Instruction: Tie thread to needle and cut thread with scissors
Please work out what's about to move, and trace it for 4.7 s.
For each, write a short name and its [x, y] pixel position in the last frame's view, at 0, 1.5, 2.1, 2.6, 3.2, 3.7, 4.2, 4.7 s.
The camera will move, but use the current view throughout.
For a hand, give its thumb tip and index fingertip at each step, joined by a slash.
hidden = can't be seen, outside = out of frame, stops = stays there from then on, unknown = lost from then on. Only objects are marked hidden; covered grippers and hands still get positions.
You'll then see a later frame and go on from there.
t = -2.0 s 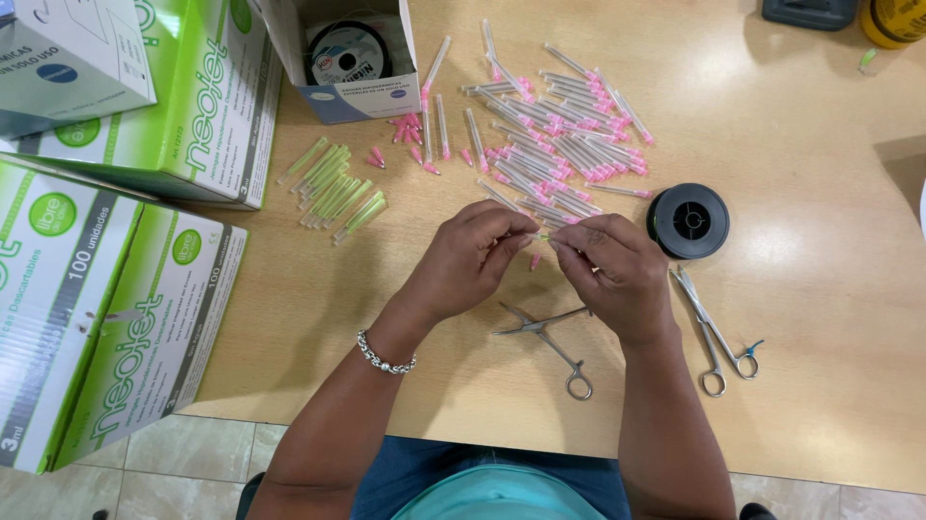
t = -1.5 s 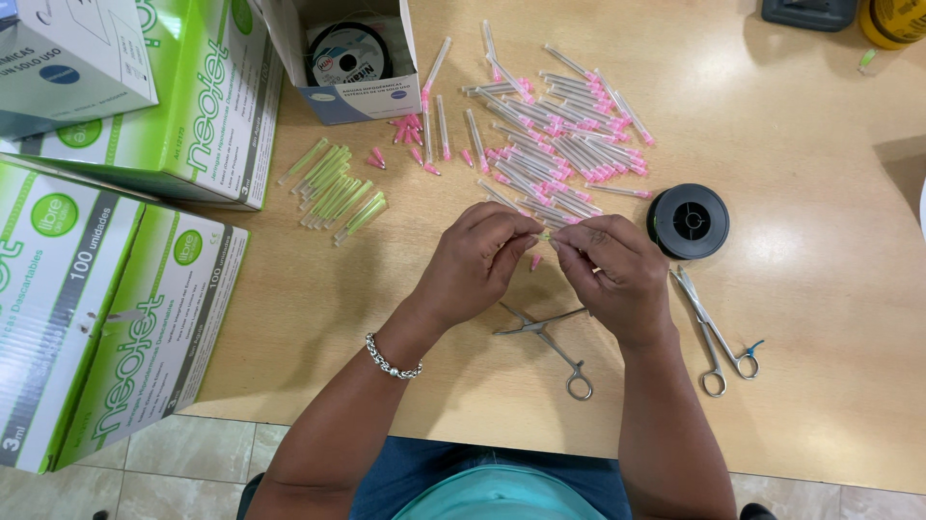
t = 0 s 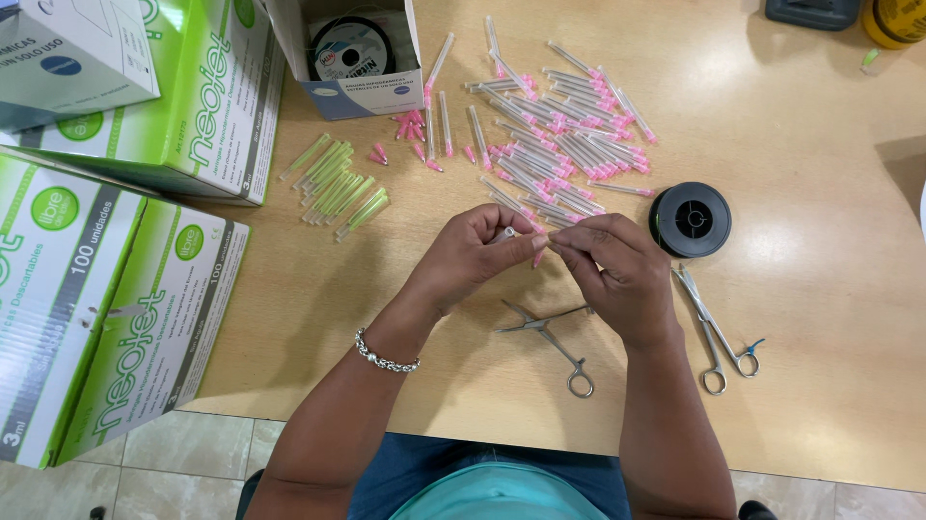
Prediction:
clear plastic needle cap: [509, 233] [499, 240] [500, 241] [498, 241] [498, 241] [494, 234] [530, 235] [529, 240]
left hand: [547, 248]/[536, 237] [531, 250]/[527, 250] [539, 255]/[535, 247] [534, 252]/[530, 251] [533, 254]/[529, 252] [529, 254]/[529, 247] [524, 232]/[538, 232] [525, 245]/[537, 243]
right hand: [552, 232]/[552, 237] [539, 245]/[538, 238] [544, 242]/[544, 243] [531, 256]/[532, 234] [532, 250]/[531, 245] [544, 244]/[540, 244] [565, 235]/[566, 237] [555, 238]/[555, 243]

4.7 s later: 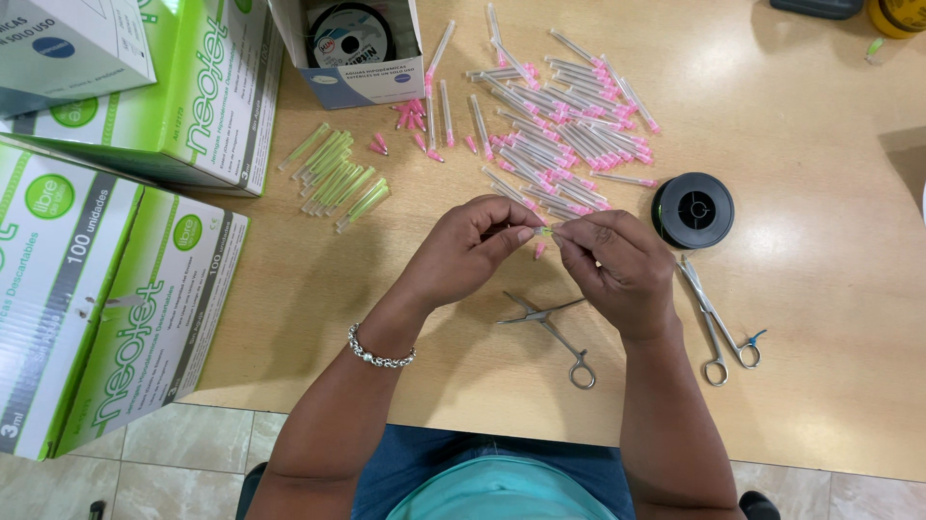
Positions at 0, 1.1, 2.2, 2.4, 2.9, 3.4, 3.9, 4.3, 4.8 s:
green thread piece: [547, 231] [539, 234] [556, 233] [557, 244] [555, 253] [551, 252] [549, 250] stops
left hand: [529, 235]/[541, 232] [528, 232]/[537, 231] [543, 239]/[549, 232] [545, 253]/[544, 249] [549, 257]/[551, 252] [543, 255]/[540, 251] [543, 251]/[538, 248] [544, 251]/[541, 248] [545, 244]/[550, 237]
right hand: [559, 227]/[559, 232] [545, 234]/[543, 229] [544, 253]/[564, 191] [541, 255]/[544, 218] [542, 256]/[547, 242] [551, 257]/[559, 234] [545, 255]/[551, 231] [546, 255]/[551, 237] [551, 248]/[556, 237]

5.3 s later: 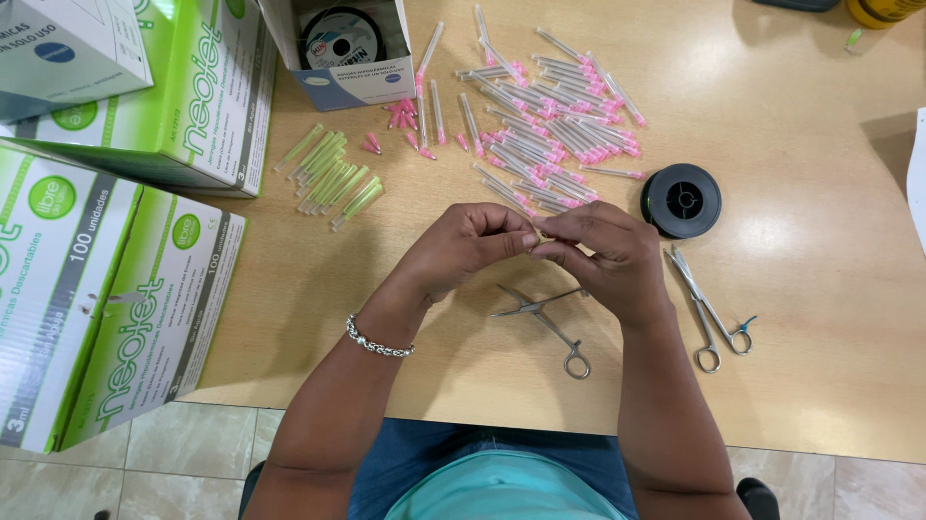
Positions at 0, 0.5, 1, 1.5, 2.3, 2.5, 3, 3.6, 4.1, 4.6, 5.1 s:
green thread piece: [543, 235] [537, 230] [536, 228] [539, 231] [537, 220] [536, 217] [527, 205] hidden hidden hidden hidden
pink-hub needle: [421, 114] [421, 114] [421, 114] [421, 114] [421, 114] [421, 114] [421, 114] [421, 114] [421, 114] [433, 97] [516, 211]
clear plastic needle cap: [421, 120] [421, 120] [421, 120] [421, 120] [421, 120] [421, 120] [421, 120] [421, 120] [421, 120] [433, 97] [505, 214]
left hand: [542, 239]/[543, 236] [538, 238]/[536, 235] [540, 236]/[539, 232] [533, 235]/[541, 225] [531, 226]/[534, 198] [530, 222]/[531, 196] [524, 211]/[525, 187] [428, 168]/[430, 160] [350, 146]/[345, 146] [429, 115]/[415, 113] [507, 221]/[511, 212]
right hand: [530, 243]/[539, 227] [536, 231]/[541, 227] [537, 228]/[538, 228] [545, 231]/[545, 229] [540, 215]/[544, 210] [538, 213]/[536, 206] [531, 215]/[525, 201] [570, 194]/[573, 164] [583, 186]/[580, 162] [543, 213]/[532, 198] [531, 216]/[536, 191]

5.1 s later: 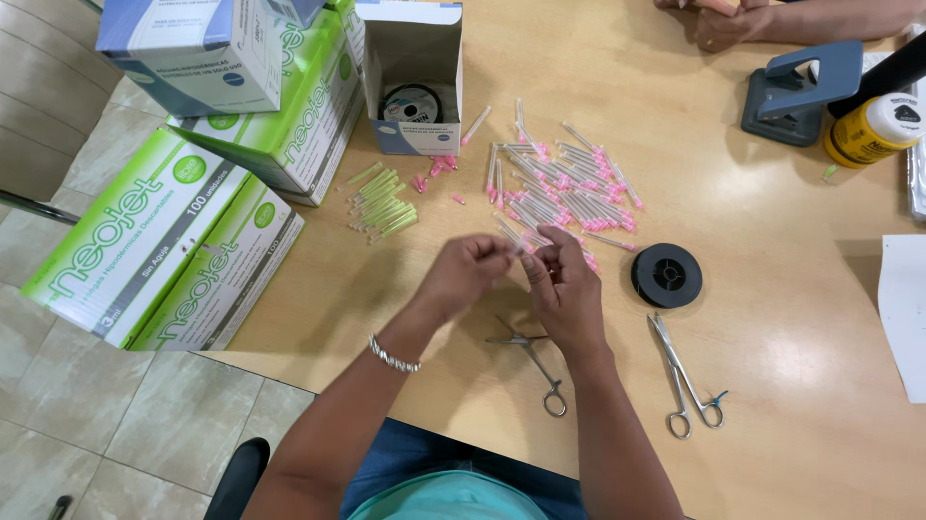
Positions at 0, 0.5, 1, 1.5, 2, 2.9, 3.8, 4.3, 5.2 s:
pink-hub needle: [518, 248] [528, 250] [539, 251] [549, 253] [545, 249] [519, 277] [506, 263] stops
clear plastic needle cap: [509, 250] [496, 254] [483, 257] [471, 261] [473, 232] [473, 217] stops
black thread spool: [667, 274] [667, 274] [667, 274] [667, 274] [667, 274] [667, 274] [684, 246] [643, 256] [641, 266]
left hand: [511, 258]/[516, 253] [496, 312]/[497, 322] [497, 314]/[500, 329] [468, 262]/[476, 261] [484, 251]/[485, 231] [463, 188]/[463, 191] [501, 220]/[499, 197] [602, 306]/[595, 213] [606, 289]/[612, 302]
right hand: [530, 254]/[538, 237] [507, 275]/[516, 308] [496, 282]/[514, 310] [551, 249]/[569, 266] [563, 261]/[569, 254] [532, 282]/[535, 273] [666, 251]/[722, 227] [699, 266]/[657, 222] [689, 288]/[654, 213]

